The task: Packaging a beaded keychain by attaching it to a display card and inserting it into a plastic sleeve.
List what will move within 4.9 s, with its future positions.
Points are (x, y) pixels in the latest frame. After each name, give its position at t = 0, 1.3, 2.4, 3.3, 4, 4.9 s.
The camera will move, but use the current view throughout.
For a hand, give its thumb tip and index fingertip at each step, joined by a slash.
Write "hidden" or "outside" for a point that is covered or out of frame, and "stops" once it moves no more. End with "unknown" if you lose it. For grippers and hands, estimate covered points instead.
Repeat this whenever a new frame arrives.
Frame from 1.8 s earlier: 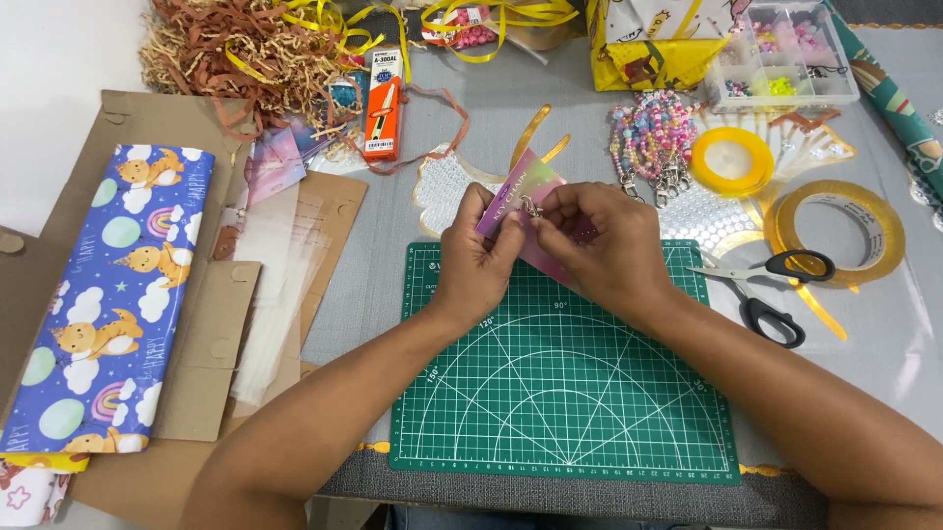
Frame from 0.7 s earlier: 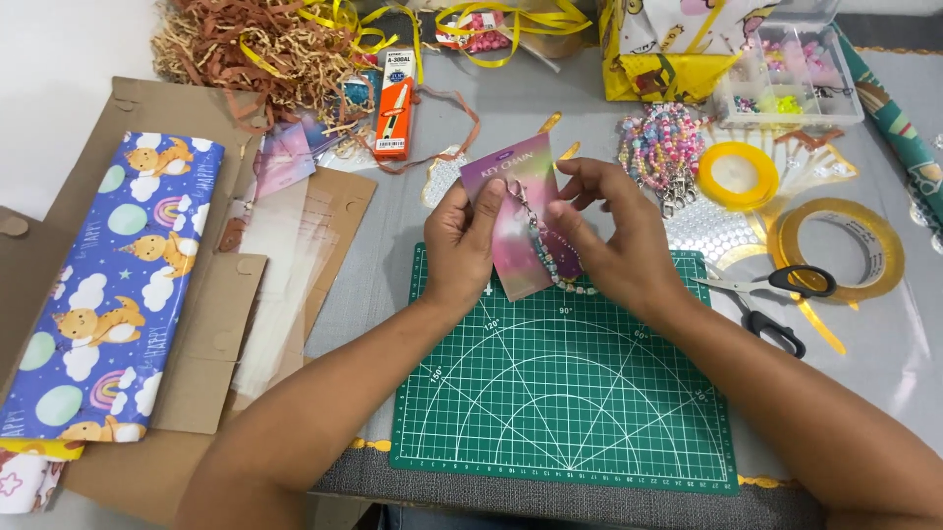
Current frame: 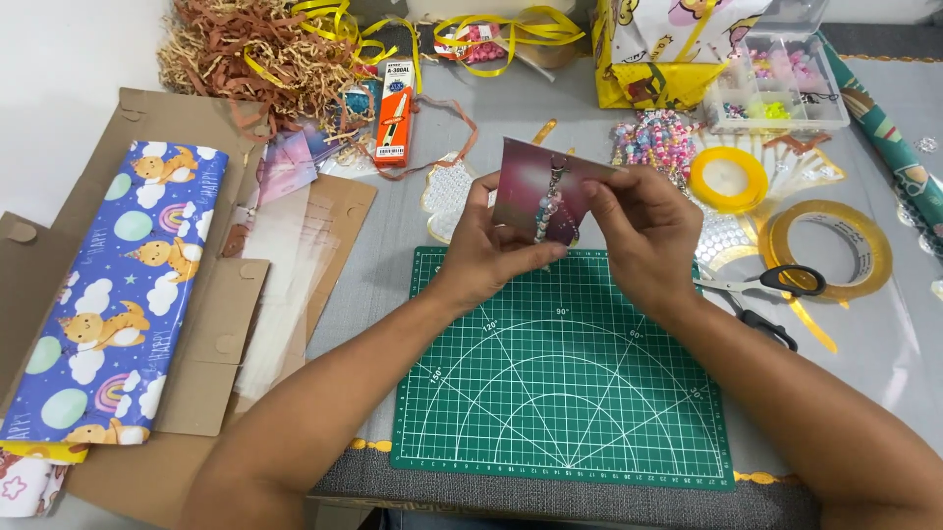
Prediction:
pink display card with beaded keychain: (548, 199) (538, 194) (517, 239) (547, 207) (574, 195) (533, 249)
left hand: (567, 261)/(522, 181) (551, 222)/(531, 200) (526, 200)/(522, 200) (544, 215)/(544, 196) (557, 236)/(555, 242) (517, 183)/(525, 198)
right hand: (596, 187)/(586, 180) (560, 202)/(555, 201) (513, 294)/(513, 269) (580, 191)/(560, 196) (611, 169)/(593, 176) (552, 208)/(547, 234)

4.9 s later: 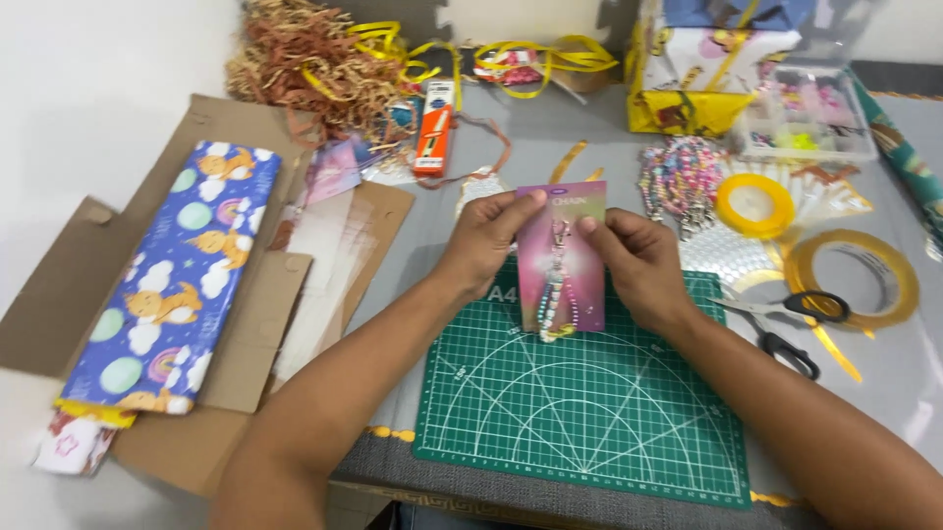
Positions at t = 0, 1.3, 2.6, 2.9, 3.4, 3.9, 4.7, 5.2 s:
pink display card with beaded keychain: (561, 258) (540, 236) (590, 196) (599, 192) (602, 188) (604, 187) (598, 189) (668, 133)
clear plastic sleeve: hidden (345, 228) (419, 232) (490, 237) (506, 238) (515, 231) (515, 194) (557, 238)
left hand: (551, 194)/(556, 209) (326, 173)/(327, 159) (460, 135)/(454, 139) (531, 177)/(532, 199) (520, 222)/(508, 181) (518, 224)/(517, 204) (481, 167)/(475, 162) (534, 183)/(508, 152)
right hand: (582, 220)/(576, 244) (568, 240)/(561, 245) (614, 204)/(607, 215) (623, 200)/(613, 209) (625, 196)/(611, 204) (628, 195)/(616, 206) (624, 198)/(612, 207) (699, 159)/(688, 169)

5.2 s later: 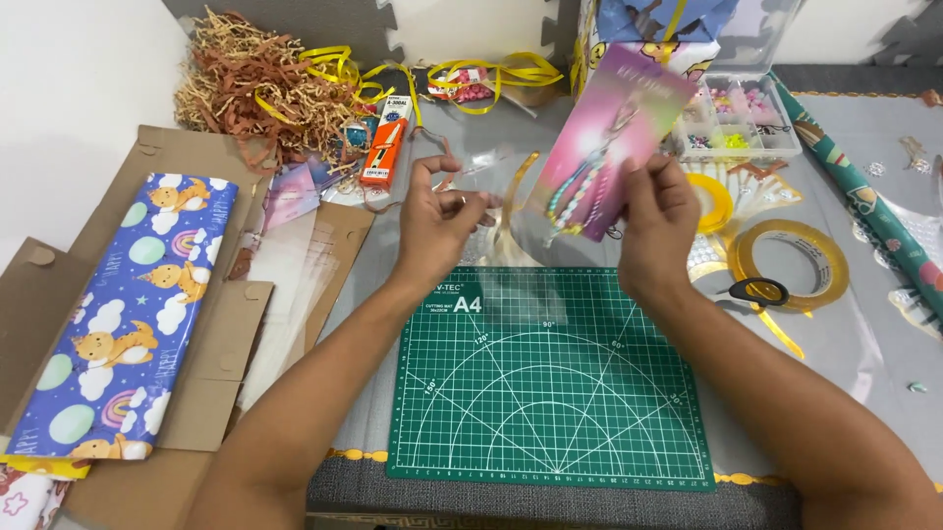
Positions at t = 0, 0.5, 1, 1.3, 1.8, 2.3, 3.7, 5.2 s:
pink display card with beaded keychain: (607, 141) (625, 119) (595, 145) (600, 159) (618, 144) (599, 139) (559, 175) (574, 171)
clear plastic sleeve: (513, 247) (536, 291) (546, 333) (546, 326) (547, 331) (546, 329) (543, 323) (527, 313)
left hand: (486, 196)/(458, 168) (525, 233)/(501, 200) (543, 273)/(523, 238) (536, 269)/(519, 235) (543, 280)/(525, 240) (546, 278)/(526, 237) (542, 268)/(516, 219) (546, 287)/(489, 201)
right hand: (637, 164)/(628, 173) (648, 142)/(646, 146) (609, 170)/(614, 161) (611, 182)/(615, 169) (631, 173)/(635, 159) (614, 166)/(614, 148) (569, 202)/(579, 182) (582, 191)/(591, 173)

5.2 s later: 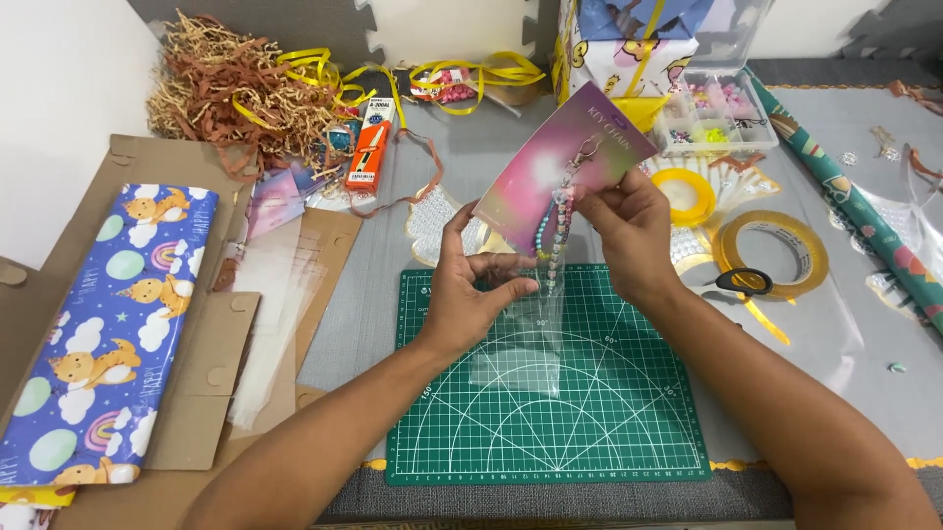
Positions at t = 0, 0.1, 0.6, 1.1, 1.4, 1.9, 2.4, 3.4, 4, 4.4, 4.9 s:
pink display card with beaded keychain: (563, 171) (554, 178) (555, 180) (547, 180) (556, 204) (551, 231) (555, 195) (645, 124) (602, 157) (595, 164) (615, 150)
left hand: (539, 286)/(479, 203) (539, 288)/(478, 205) (532, 281)/(475, 203) (524, 266)/(490, 204) (524, 270)/(495, 204) (527, 280)/(510, 210) (528, 279)/(519, 224) (542, 298)/(514, 214) (537, 289)/(507, 203) (528, 276)/(491, 196) (526, 274)/(487, 191)
right hand: (571, 190)/(579, 172) (562, 197)/(570, 179) (571, 197)/(578, 173) (562, 201)/(567, 170) (591, 194)/(581, 179) (620, 200)/(599, 191) (575, 205)/(564, 171) (627, 140)/(661, 103) (577, 171)/(618, 136) (575, 181)/(612, 142) (593, 166)/(635, 129)

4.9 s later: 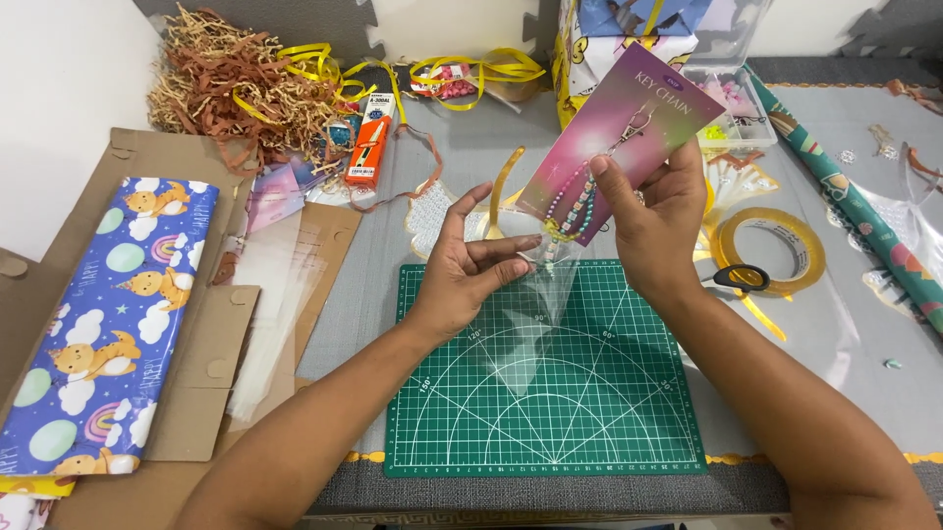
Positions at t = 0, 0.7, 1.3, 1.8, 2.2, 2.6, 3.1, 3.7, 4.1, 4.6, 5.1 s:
pink display card with beaded keychain: (616, 144) (603, 151) (591, 160) (596, 161) (589, 165) (601, 159) (576, 183) (571, 190) (573, 184) (575, 180) (559, 197)
clear plastic sleeve: (525, 306) (526, 302) (523, 306) (524, 315) (519, 312) (515, 317) (524, 311) (531, 334) (515, 320) (516, 310) (528, 320)
left hand: (527, 268)/(488, 185) (531, 277)/(499, 193) (530, 277)/(502, 196) (529, 276)/(505, 195) (527, 276)/(499, 195) (522, 274)/(499, 200) (524, 274)/(506, 205) (542, 297)/(497, 204) (533, 281)/(485, 198) (522, 276)/(473, 191) (521, 289)/(475, 194)
right hand: (594, 160)/(636, 123) (594, 165)/(624, 131) (580, 175)/(609, 138) (585, 175)/(617, 143) (579, 179)/(607, 149) (588, 177)/(621, 142) (564, 195)/(595, 159) (553, 206)/(587, 177) (561, 195)/(596, 166) (557, 199)/(589, 161) (542, 214)/(569, 172)

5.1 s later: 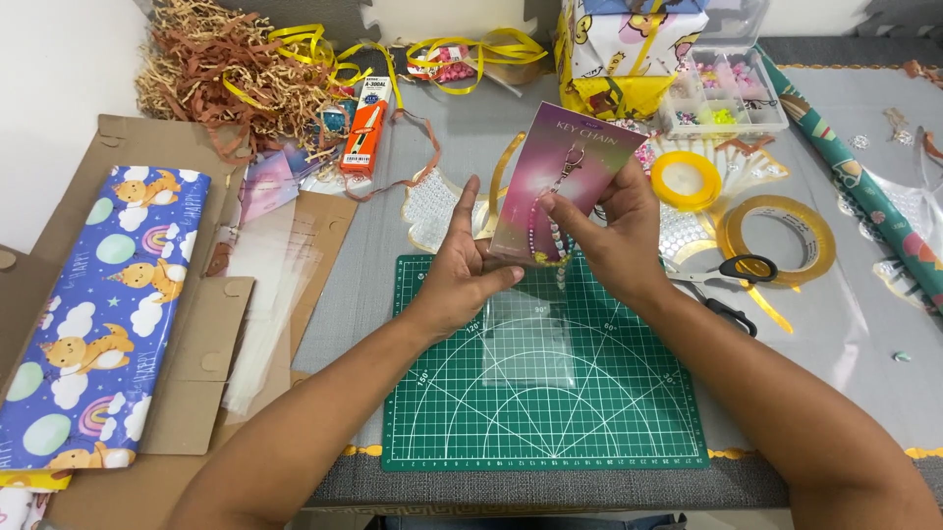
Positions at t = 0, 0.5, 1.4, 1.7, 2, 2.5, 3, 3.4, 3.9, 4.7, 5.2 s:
pink display card with beaded keychain: (560, 185) (550, 193) (548, 198) (545, 209) (545, 211) (529, 220) (527, 215) (538, 226) (528, 233) (516, 265) (501, 268)
clear plastic sleeve: (528, 312) (526, 315) (531, 319) (559, 338) (556, 335) (528, 317) (510, 307) (523, 310) (517, 310) (516, 304) (503, 292)
left hand: (521, 280)/(473, 182) (488, 230)/(465, 173) (486, 231)/(472, 172) (492, 232)/(481, 175) (498, 262)/(470, 177) (492, 240)/(454, 167) (486, 219)/(497, 222) (496, 230)/(501, 215) (487, 218)/(499, 218) (477, 217)/(490, 219) (461, 207)/(481, 200)
right hand: (543, 203)/(571, 159) (533, 213)/(558, 173) (529, 213)/(559, 183) (522, 221)/(547, 191) (521, 224)/(544, 195) (508, 235)/(528, 202) (546, 194)/(542, 194) (572, 186)/(554, 196) (560, 200)/(594, 147) (544, 216)/(545, 203) (542, 215)/(539, 152)

